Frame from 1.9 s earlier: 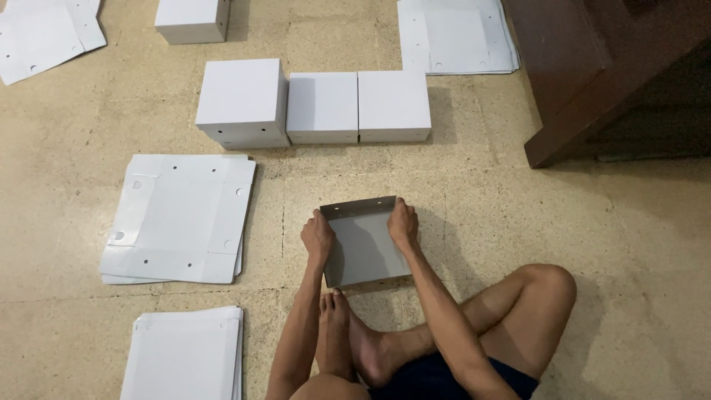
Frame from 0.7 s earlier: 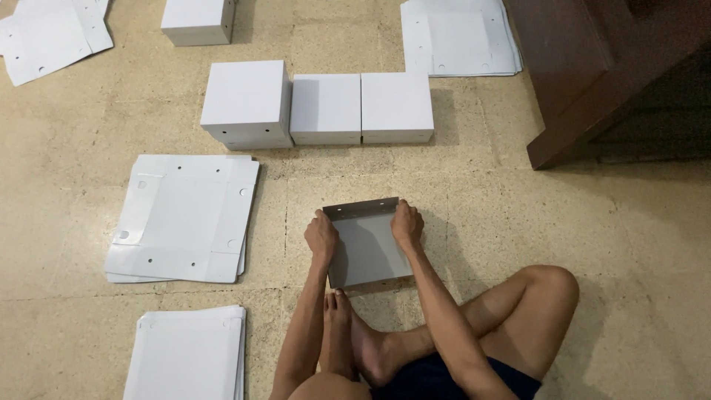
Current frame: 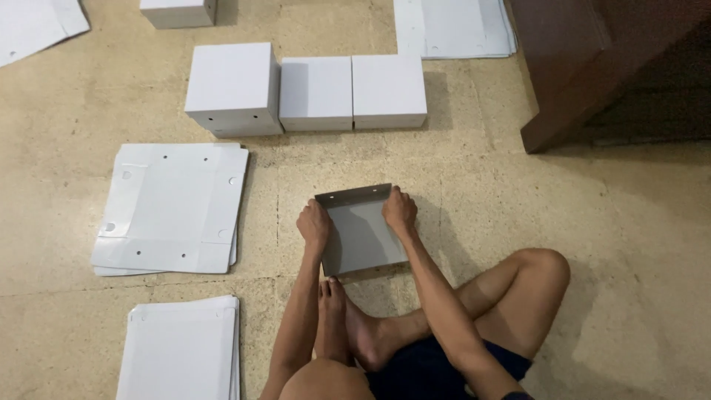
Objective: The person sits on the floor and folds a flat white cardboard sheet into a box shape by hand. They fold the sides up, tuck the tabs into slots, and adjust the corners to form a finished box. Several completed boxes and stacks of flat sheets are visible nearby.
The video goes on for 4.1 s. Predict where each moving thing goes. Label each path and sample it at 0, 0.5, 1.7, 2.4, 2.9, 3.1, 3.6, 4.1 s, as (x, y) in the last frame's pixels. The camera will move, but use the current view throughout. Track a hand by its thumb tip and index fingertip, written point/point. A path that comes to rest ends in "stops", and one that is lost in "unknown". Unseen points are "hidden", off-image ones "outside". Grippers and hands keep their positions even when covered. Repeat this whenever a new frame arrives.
left hand: (316, 211)/(316, 212) (316, 211)/(318, 214) (318, 210)/(318, 216) (316, 208)/(317, 215) (317, 206)/(318, 215) (317, 208)/(318, 214) (317, 211)/(318, 216) (328, 269)/(315, 285)
right hand: (388, 203)/(392, 198) (390, 200)/(392, 198) (392, 200)/(393, 199) (392, 197)/(391, 202) (394, 199)/(394, 197) (393, 197)/(392, 200) (391, 193)/(392, 196) (391, 257)/(394, 260)

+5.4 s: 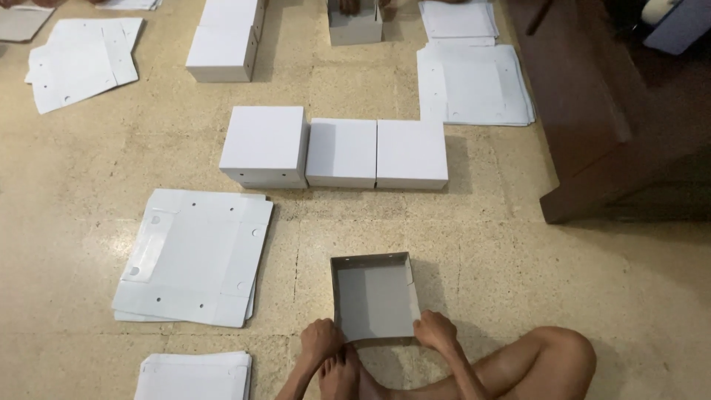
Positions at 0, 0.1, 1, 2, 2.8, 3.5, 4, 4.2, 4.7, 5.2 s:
open cardboard box with grey interior: (374, 298) (374, 296) (375, 290) (375, 289) (375, 289) (375, 288) (376, 289) (380, 299) (382, 280) (372, 277)
left hand: (331, 332)/(330, 339) (334, 332)/(333, 343) (331, 264)/(332, 271) (330, 265)/(333, 272) (330, 261)/(332, 271) (331, 261)/(332, 270) (345, 331)/(335, 343) (345, 337)/(333, 343) (337, 300)/(327, 313) (343, 304)/(331, 288)
right hand: (420, 321)/(426, 332) (416, 316)/(425, 330) (407, 254)/(408, 256) (406, 258)/(408, 262) (408, 256)/(408, 263) (408, 253)/(407, 266) (409, 318)/(425, 312) (421, 326)/(427, 330) (408, 315)/(418, 331) (405, 321)/(427, 288)

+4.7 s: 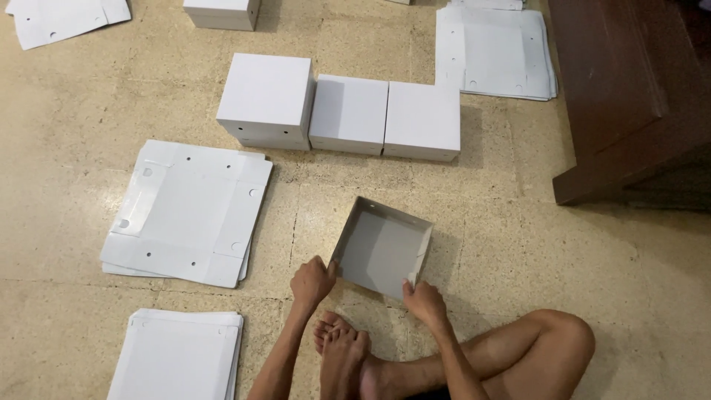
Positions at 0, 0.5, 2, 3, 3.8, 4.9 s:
open cardboard box with grey interior: (381, 248) (372, 244) (349, 243) (382, 254) stops
left hand: (334, 265)/(323, 277) (340, 269)/(328, 252) (343, 275)/(307, 268) (346, 299)/(341, 274) (351, 298)/(348, 302) (341, 286)/(332, 288)
right hand: (406, 284)/(414, 301) (402, 290)/(428, 259) (380, 339)/(374, 316) (412, 294)/(422, 265) (412, 297)/(411, 300) (419, 288)/(421, 301)

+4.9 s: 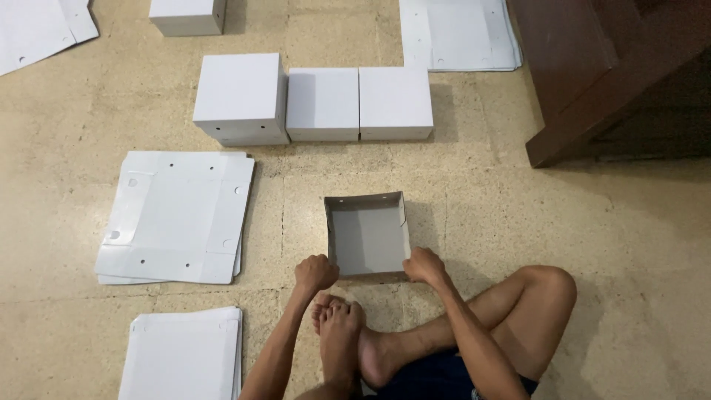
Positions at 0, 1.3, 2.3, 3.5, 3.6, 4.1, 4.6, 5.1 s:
left hand: (332, 270)/(325, 273) (324, 209)/(325, 211) (326, 207)/(326, 208) (332, 202)/(335, 192) (332, 202)/(334, 192) (334, 202)/(335, 193) (331, 203)/(334, 192) (325, 217)/(309, 211)
right hand: (408, 263)/(411, 275) (400, 193)/(400, 197) (399, 205)/(402, 198) (396, 199)/(388, 191) (397, 198)/(387, 191) (397, 198)/(389, 190) (394, 199)/(388, 190) (395, 209)/(407, 194)

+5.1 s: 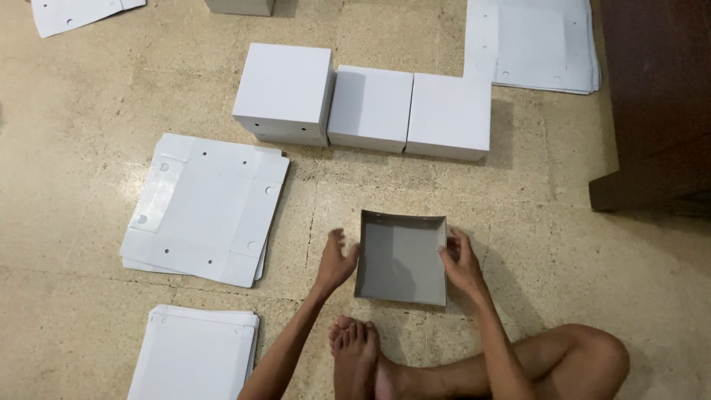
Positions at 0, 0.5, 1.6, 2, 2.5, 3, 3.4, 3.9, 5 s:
open cardboard box with grey interior: (402, 258) (402, 265) (401, 260) (396, 254) (388, 263) (413, 247) stops
left hand: (360, 243)/(342, 231) (355, 298)/(348, 303) (352, 284)/(347, 292) (358, 257)/(337, 245) (359, 275)/(340, 253) (374, 292)/(372, 266) (379, 285)/(371, 282) (369, 285)/(360, 290) (362, 301)/(370, 303)
right hand: (439, 249)/(453, 231) (438, 303)/(445, 306) (439, 293)/(450, 294) (406, 295)/(412, 324) (439, 299)/(459, 265) (440, 293)/(456, 266) (449, 282)/(455, 281) (451, 287)/(458, 294) (436, 302)/(436, 298)

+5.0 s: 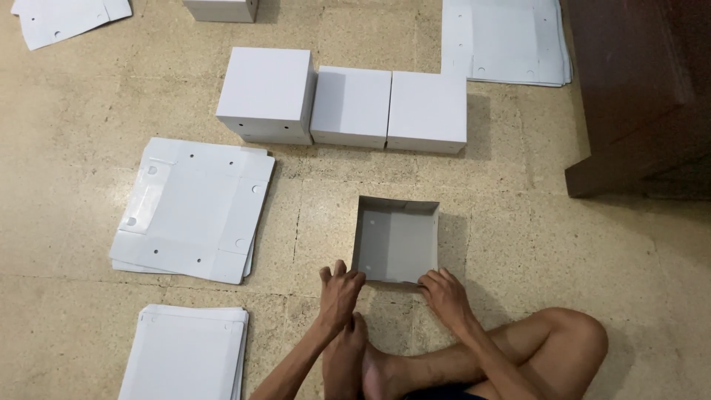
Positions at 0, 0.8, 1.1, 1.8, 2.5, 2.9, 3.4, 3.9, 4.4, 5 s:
open cardboard box with grey interior: (396, 241) (395, 240) (395, 240) (378, 243) (394, 264) stops
left hand: (348, 291)/(355, 291) (354, 287)/(359, 284) (349, 289)/(361, 282) (355, 273)/(339, 254) (354, 299)/(345, 303) (350, 293)/(345, 299) (348, 291)/(343, 299) (366, 236)/(342, 230) (350, 229)/(351, 234) (350, 229)/(349, 233)
right hand: (420, 288)/(420, 284) (423, 286)/(426, 292) (423, 286)/(422, 290) (410, 260)/(425, 237) (431, 295)/(444, 298) (433, 297)/(444, 299) (434, 293)/(443, 299) (425, 232)/(440, 223) (432, 227)/(435, 223) (431, 221)/(423, 236)

